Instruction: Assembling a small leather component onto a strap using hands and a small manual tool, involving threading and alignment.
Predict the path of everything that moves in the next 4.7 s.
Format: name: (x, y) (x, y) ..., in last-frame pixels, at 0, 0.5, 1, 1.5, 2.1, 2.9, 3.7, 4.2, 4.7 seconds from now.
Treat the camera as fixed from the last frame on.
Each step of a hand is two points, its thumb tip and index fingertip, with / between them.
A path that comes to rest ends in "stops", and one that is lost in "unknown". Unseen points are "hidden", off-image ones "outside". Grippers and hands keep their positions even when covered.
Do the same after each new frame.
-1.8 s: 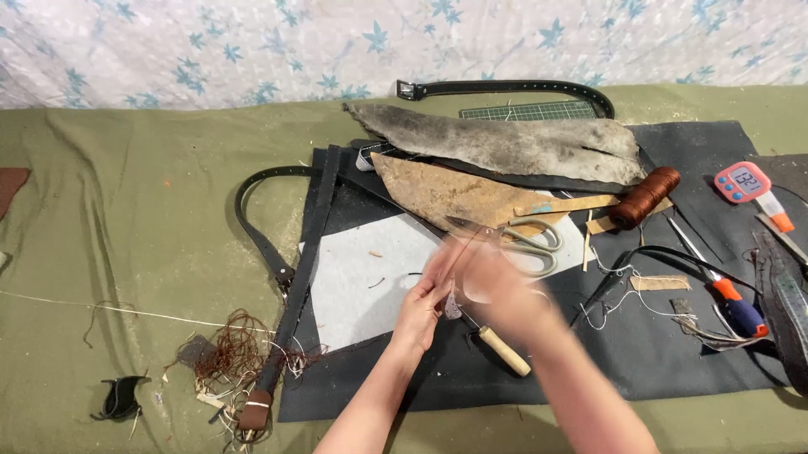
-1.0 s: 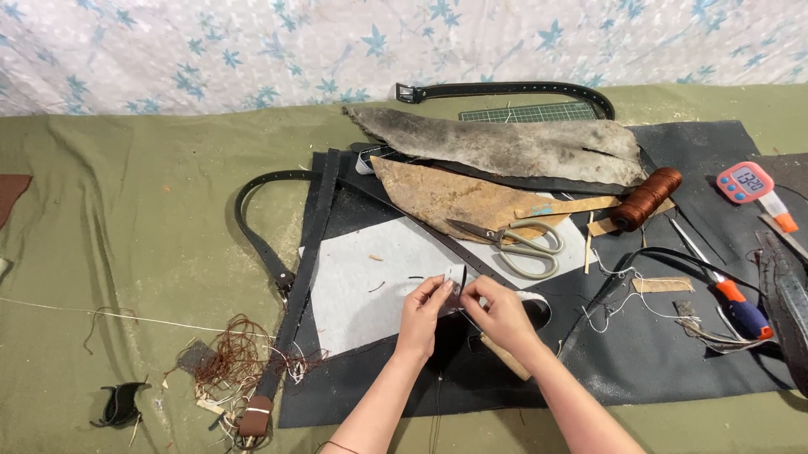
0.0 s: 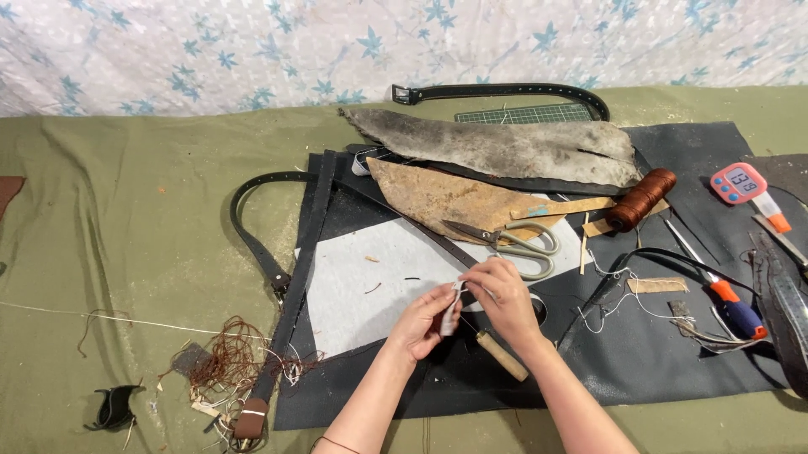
black leather strap with white backing: (528, 306) (528, 307) (475, 296) (532, 308) (471, 296) (534, 310) (493, 334) (491, 324) (471, 328)
wooden-handled awl: (494, 348) (494, 348) (494, 348) (494, 348) (494, 348) (484, 296) (513, 296) (503, 285) (476, 322)
strand of brown thread: hidden hidden (470, 369) (462, 409) (455, 422) (452, 424) (392, 265) (362, 246) (362, 246)
left hand: (455, 294)/(457, 289) (459, 291)/(452, 290) (457, 291)/(456, 285) (456, 295)/(454, 290) (446, 286)/(451, 281) (454, 293)/(454, 291) (338, 233)/(340, 205) (466, 287)/(459, 285) (434, 277)/(434, 276)
right hand: (468, 281)/(462, 279) (462, 285)/(462, 288) (498, 286)/(501, 304) (464, 288)/(465, 295) (475, 327)/(479, 314) (466, 297)/(463, 290) (483, 304)/(487, 299) (489, 290)/(484, 284) (469, 307)/(453, 286)

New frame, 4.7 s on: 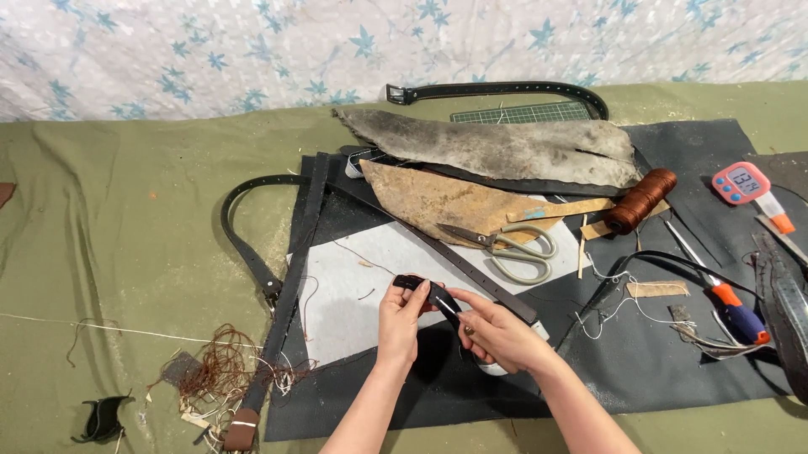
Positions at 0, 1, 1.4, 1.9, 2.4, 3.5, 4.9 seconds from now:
black leather strap with white backing: (465, 334) (472, 343) (475, 348) (475, 341) (472, 316) (492, 325) (497, 328)
wooden-handled awl: (468, 329) (475, 326) (470, 313) (470, 316) hidden hidden hidden
left hand: (426, 283)/(427, 281) (438, 293)/(427, 284) (430, 305)/(440, 298) (428, 312)/(443, 305) (425, 288)/(437, 291) (426, 289)/(421, 297) (444, 311)/(449, 298)

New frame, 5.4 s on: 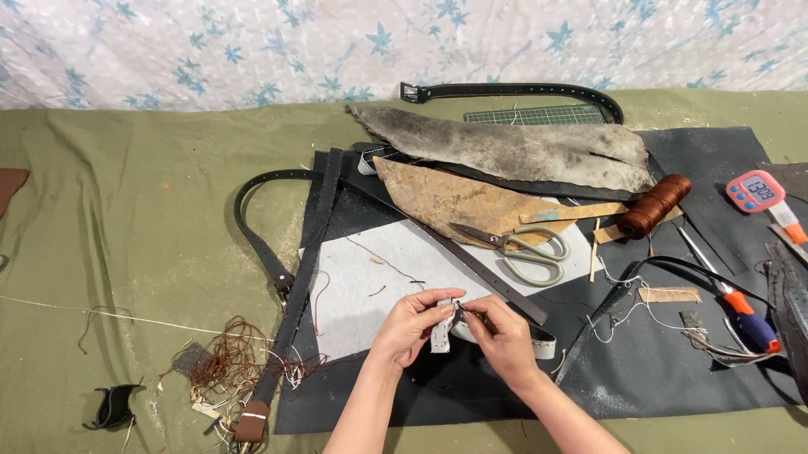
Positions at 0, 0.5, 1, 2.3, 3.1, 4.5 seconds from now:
black leather strap with white backing: (524, 332) (530, 335) (532, 343) (532, 346) (490, 324) (522, 315)
wooden-handled awl: hidden hidden hidden (479, 308) (472, 350) (469, 350)
left hand: (455, 310)/(462, 294) (446, 305)/(460, 289) (448, 306)/(460, 290) (456, 317)/(446, 262) (437, 285)/(435, 293) (441, 284)/(436, 290)
right hand: (465, 315)/(464, 309) (465, 313)/(462, 309) (463, 313)/(464, 310) (470, 323)/(469, 310) (455, 321)/(441, 300) (459, 315)/(460, 294)

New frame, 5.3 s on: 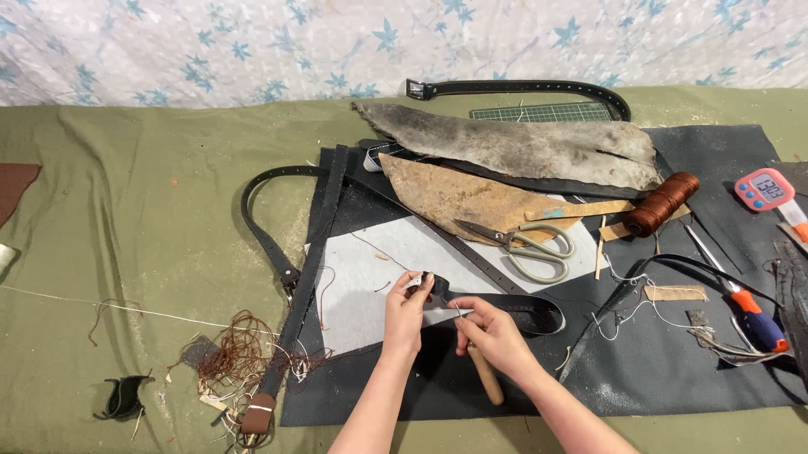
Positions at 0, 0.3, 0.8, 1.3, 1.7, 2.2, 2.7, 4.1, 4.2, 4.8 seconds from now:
black leather strap with white backing: (524, 310) (535, 312) (531, 309) (538, 310) (537, 309) (539, 309) (540, 309) (539, 309) (543, 308) (546, 310)
left hand: (433, 276)/(428, 282) (455, 284)/(453, 287) (436, 278)/(435, 280) (462, 289)/(461, 294) (439, 276)/(438, 280) (460, 296)/(464, 294) (457, 292)/(458, 293) (456, 288)/(457, 290) stops
right hand: (458, 321)/(448, 309) (466, 303)/(464, 295) (468, 304)/(468, 310) (468, 298)/(465, 299) (477, 306)/(478, 307) (472, 298)/(466, 299) (468, 303)/(469, 303) (476, 295)/(473, 298) (487, 289)/(483, 295) (495, 285)/(489, 293)

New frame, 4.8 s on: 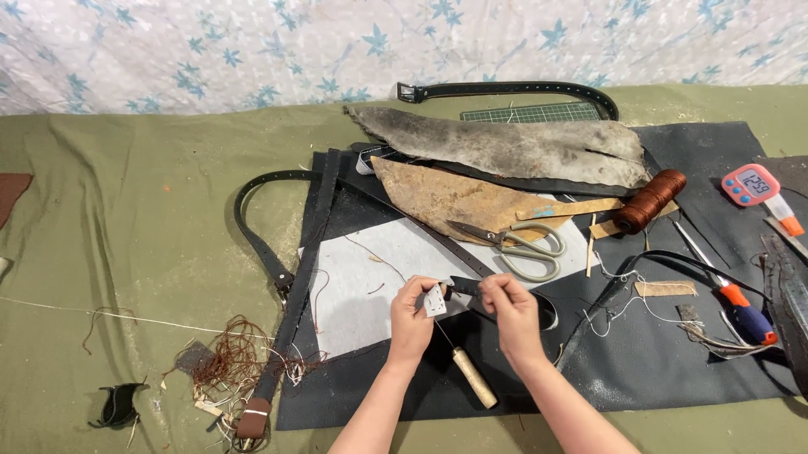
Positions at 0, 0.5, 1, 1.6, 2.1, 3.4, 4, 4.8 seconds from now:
black leather strap with white backing: (538, 308) (535, 306) (532, 307) (485, 291) (496, 296) (523, 305) (518, 306) (475, 297)
strand of brown thread: (365, 247) (365, 248) (362, 246) (383, 272) (566, 277) hidden hidden hidden
left hand: (445, 287)/(447, 290) (446, 287)/(447, 292) (452, 289)/(452, 294) (441, 282)/(441, 285) (397, 268)/(396, 272) (436, 279)/(434, 281) (425, 275)/(426, 280) (398, 264)/(401, 269)
right hand: (488, 283)/(482, 292) (478, 286)/(475, 292) (464, 291)/(463, 303) (520, 266)/(520, 291) (712, 269)/(730, 260) (456, 302)/(459, 311) (448, 302)/(453, 317) (480, 287)/(477, 298)

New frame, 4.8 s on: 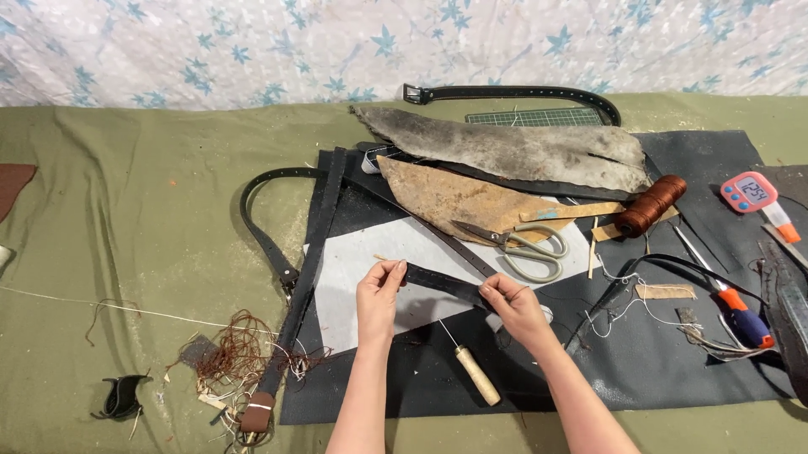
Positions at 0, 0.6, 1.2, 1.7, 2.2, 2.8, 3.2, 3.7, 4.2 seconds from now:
black leather strap with white backing: (480, 296) (466, 335) (520, 321) (521, 321) (463, 305) (476, 285) (490, 292) stops
wooden-handled awl: (470, 364) (470, 364) (470, 364) (470, 364) (470, 364) (470, 364) (471, 370) (499, 292) (526, 310)
left hand: (404, 263)/(407, 267) (411, 267)/(416, 270) (432, 270)/(438, 276) (423, 269)/(424, 270) (364, 258)/(368, 261) (373, 260)/(376, 261) (383, 262)/(379, 256) (431, 272)/(429, 262) (487, 321)/(485, 310)
right hand: (484, 287)/(482, 298) (539, 279)/(539, 317) (437, 298)/(441, 303) (433, 306)/(432, 322) (471, 321)/(469, 323) (499, 298)/(502, 291) (442, 362)/(440, 334) (470, 285)/(467, 272) (527, 258)/(530, 261)

